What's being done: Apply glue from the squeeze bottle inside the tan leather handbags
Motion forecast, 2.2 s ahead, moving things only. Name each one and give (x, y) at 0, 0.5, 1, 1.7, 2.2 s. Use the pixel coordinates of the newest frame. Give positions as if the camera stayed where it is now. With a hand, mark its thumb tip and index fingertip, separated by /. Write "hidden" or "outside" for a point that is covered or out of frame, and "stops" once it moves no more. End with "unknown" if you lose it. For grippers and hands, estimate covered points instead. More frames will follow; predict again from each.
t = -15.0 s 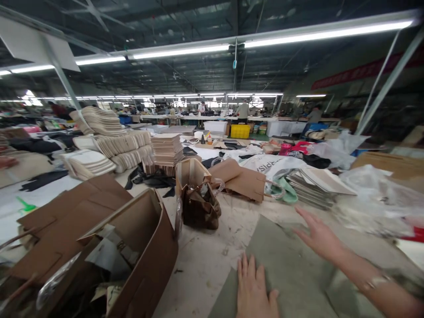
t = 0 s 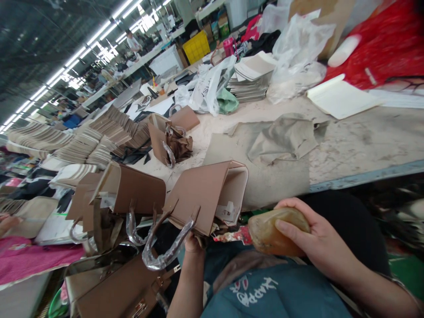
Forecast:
amber glue squeeze bottle: (278, 232) (295, 227) (293, 232) (291, 236) (288, 233)
right hand: (276, 220)/(276, 214) (295, 217)/(301, 212) (293, 223)/(296, 218) (292, 228)/(293, 223) (291, 233)/(288, 225)

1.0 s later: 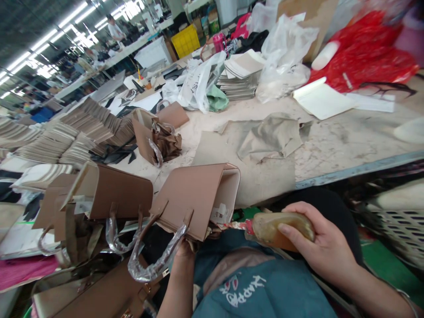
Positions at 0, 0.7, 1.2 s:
right hand: (281, 221)/(283, 216) (280, 227)/(281, 222) (279, 231)/(276, 224)

